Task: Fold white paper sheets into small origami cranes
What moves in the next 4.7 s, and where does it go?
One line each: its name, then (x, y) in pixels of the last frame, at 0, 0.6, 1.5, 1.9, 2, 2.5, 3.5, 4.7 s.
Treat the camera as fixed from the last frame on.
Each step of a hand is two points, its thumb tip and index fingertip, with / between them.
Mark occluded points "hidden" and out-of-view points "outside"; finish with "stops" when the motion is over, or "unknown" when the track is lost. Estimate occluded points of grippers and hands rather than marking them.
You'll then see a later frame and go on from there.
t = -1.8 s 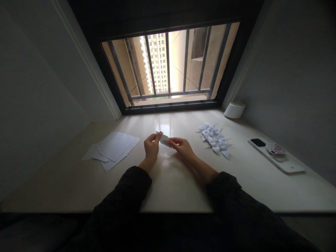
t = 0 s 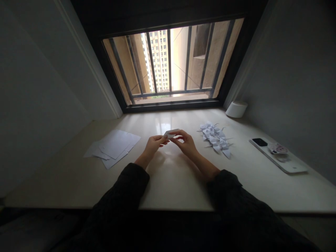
partly folded white paper crane: (169, 135) (169, 136) (172, 133) (174, 132) (174, 132) (174, 131) stops
left hand: (168, 135)/(169, 140) (167, 134)/(169, 137) (169, 137)/(169, 133) (170, 137)/(171, 135) (171, 137)/(171, 134) (170, 137)/(169, 134) (168, 135)/(167, 131) (167, 135)/(166, 131)
right hand: (171, 138)/(170, 134) (171, 142)/(170, 132) (173, 137)/(172, 132) (173, 136)/(173, 135) (174, 135)/(173, 135) (174, 135)/(174, 134) (175, 134)/(175, 133) (176, 133)/(177, 130)

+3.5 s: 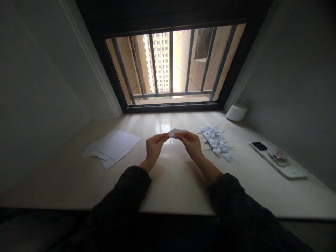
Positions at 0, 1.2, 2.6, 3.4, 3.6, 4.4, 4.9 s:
left hand: (169, 137)/(168, 133) (169, 136)/(167, 133) (170, 137)/(168, 133) (172, 138)/(172, 138) (172, 138)/(171, 138) (172, 138)/(174, 140) (176, 141)/(174, 137)

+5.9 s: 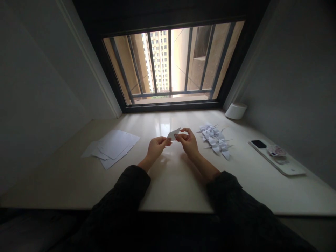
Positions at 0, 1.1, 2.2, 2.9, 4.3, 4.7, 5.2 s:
partly folded white paper crane: (173, 134) (167, 133) (169, 136) (166, 133) stops
left hand: (171, 138)/(171, 142) (170, 137)/(165, 127) (169, 137)/(170, 136) (166, 136)/(167, 135) stops
right hand: (176, 134)/(181, 132) (172, 138)/(171, 134) (172, 138)/(172, 136) (173, 139)/(173, 137) (175, 137)/(176, 134) stops

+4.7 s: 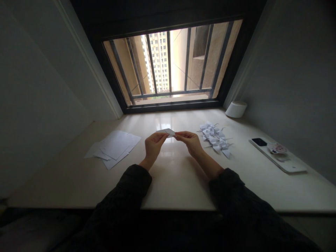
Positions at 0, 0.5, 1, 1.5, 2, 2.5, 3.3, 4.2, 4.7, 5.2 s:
left hand: (168, 137)/(167, 134) (168, 137)/(167, 135) (170, 137)/(159, 134) (169, 136)/(163, 129) (168, 136)/(161, 125) (165, 133)/(158, 125) (170, 137)/(161, 126) (168, 137)/(156, 124) (168, 137)/(169, 133) (169, 138)/(169, 135)
right hand: (175, 137)/(176, 133) (176, 136)/(177, 134) (175, 136)/(177, 136) (176, 136)/(184, 137) (177, 136)/(181, 136) (178, 131)/(174, 131) (173, 137)/(172, 136) (173, 136)/(173, 133) (172, 139)/(171, 134) (172, 139)/(171, 136)

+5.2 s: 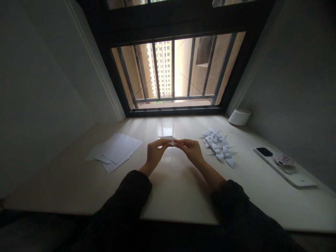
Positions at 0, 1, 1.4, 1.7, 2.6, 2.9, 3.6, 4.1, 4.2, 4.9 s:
partly folded white paper crane: (168, 139) (169, 137) (169, 137) (169, 137) (170, 139) (170, 138) (169, 137) (168, 139) (168, 139) (176, 138)
left hand: (172, 144)/(172, 141) (171, 142)/(171, 139) (171, 142)/(170, 139) (171, 142)/(170, 139) (171, 142)/(164, 142) (170, 141)/(163, 142) (169, 139)/(160, 141) (166, 139)/(160, 139) (166, 139)/(161, 139) (173, 145)/(170, 137)
right hand: (175, 145)/(174, 142) (176, 143)/(176, 139) (176, 143)/(176, 139) (177, 143)/(178, 140) (178, 142)/(179, 139) (176, 143)/(178, 134) (177, 142)/(175, 135) (175, 148)/(172, 139) (175, 151)/(172, 137) (176, 143)/(175, 138)

